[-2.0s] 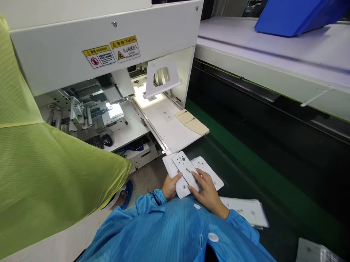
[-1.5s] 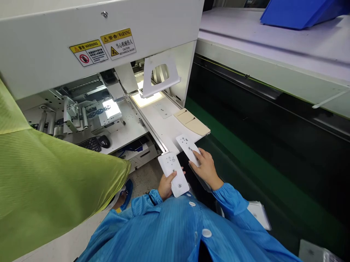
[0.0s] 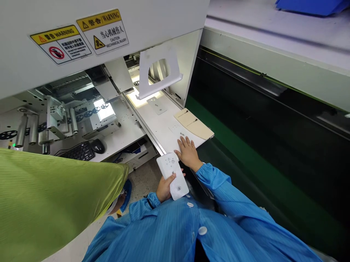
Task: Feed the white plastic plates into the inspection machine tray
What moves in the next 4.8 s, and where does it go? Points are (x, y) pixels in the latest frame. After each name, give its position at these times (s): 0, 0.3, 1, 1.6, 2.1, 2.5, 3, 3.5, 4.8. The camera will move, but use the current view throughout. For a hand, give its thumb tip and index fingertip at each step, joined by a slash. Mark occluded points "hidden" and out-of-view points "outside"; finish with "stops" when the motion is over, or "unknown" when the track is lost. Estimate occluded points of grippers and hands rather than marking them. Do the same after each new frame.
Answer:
stack of white plastic plates: (173, 175) (173, 175) (173, 175) (173, 175) (179, 181) (187, 191) (196, 203) stops
white plastic plate: (183, 139) (182, 136) (183, 135) (184, 134) (188, 150) stops
left hand: (177, 173)/(177, 165) (176, 172)/(177, 165) (177, 173)/(178, 166) (177, 173)/(179, 165) (177, 177)/(185, 172) (187, 188)/(191, 182) (198, 202)/(199, 194) (199, 206)/(200, 197) (200, 203)/(200, 196)

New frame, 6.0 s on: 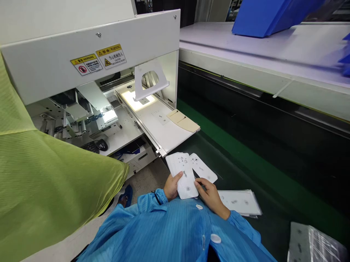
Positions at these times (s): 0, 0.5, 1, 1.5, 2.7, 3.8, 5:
stack of white plastic plates: (182, 175) (180, 176) (177, 174) (172, 171) (159, 154) (159, 152) (164, 155)
white plastic plate: hidden (188, 173) (185, 170) (179, 164) (168, 125) (169, 126) (167, 122)
left hand: (183, 171)/(183, 167) (185, 173)/(184, 164) (187, 175)/(186, 165) (179, 168)/(178, 160) (161, 150)/(163, 147) (162, 148)/(163, 146) (165, 150)/(169, 148)
right hand: (195, 181)/(192, 182) (197, 178)/(195, 172) (185, 186)/(189, 166) (183, 180)/(185, 165) (173, 138)/(175, 132) (165, 141)/(168, 133) (177, 157)/(175, 157)

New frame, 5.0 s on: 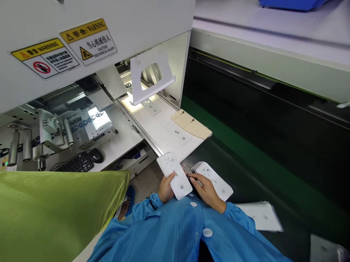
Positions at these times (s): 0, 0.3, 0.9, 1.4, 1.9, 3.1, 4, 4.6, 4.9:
stack of white plastic plates: (174, 175) (185, 183) (197, 205) (200, 208) (196, 205) (191, 206) stops
left hand: (175, 172)/(179, 165) (185, 181)/(189, 172) (210, 208)/(202, 187) (213, 211)/(205, 188) (212, 208)/(205, 188) (206, 210)/(199, 187) (206, 210)/(199, 188) (206, 208)/(199, 186) (205, 207)/(198, 186)
right hand: (191, 178)/(187, 176) (199, 189)/(196, 184) (218, 210)/(213, 201) (223, 214)/(220, 199) (210, 218)/(215, 193) (208, 218)/(210, 194) (207, 216)/(209, 194) stops

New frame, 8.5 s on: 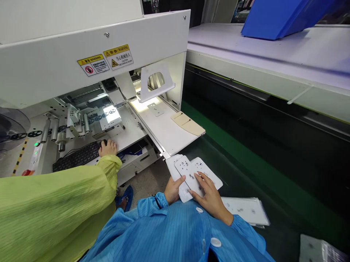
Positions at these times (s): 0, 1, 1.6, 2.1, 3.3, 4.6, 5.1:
stack of white plastic plates: (177, 179) (162, 164) (162, 163) (162, 162) (162, 165) (181, 174) (188, 180)
white plastic plate: (189, 176) (169, 128) (167, 120) (165, 116) (166, 117) (168, 122) (168, 122)
white plastic plate: hidden hidden hidden hidden hidden (187, 171) (194, 178)
left hand: (185, 176)/(185, 168) (164, 159)/(167, 158) (165, 159)/(164, 154) (164, 158)/(166, 155) (165, 160)/(168, 158) (184, 169)/(186, 164) (190, 176)/(193, 170)
right hand: (191, 189)/(194, 173) (169, 140)/(170, 133) (164, 138)/(169, 131) (164, 140)/(167, 134) (167, 137)/(169, 131) (194, 178)/(194, 168) (192, 193)/(200, 171)

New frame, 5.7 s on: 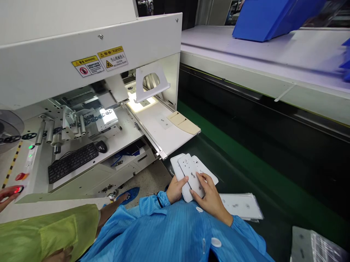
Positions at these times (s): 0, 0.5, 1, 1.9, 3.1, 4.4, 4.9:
stack of white plastic plates: (182, 178) (180, 176) (180, 176) (179, 175) (171, 169) (152, 166) (150, 166)
white plastic plate: (190, 176) (190, 174) (190, 174) (189, 173) (185, 160) (166, 130) (166, 127)
left hand: (188, 176)/(188, 167) (187, 175)/(187, 166) (187, 175)/(187, 166) (187, 174)/(187, 166) (174, 166)/(176, 162) (153, 161)/(156, 158) (150, 160)/(153, 157)
right hand: (193, 189)/(195, 172) (191, 187)/(194, 171) (191, 186)/(194, 170) (191, 186)/(194, 170) (185, 171)/(187, 159) (168, 136)/(171, 129) (166, 139)/(167, 133)

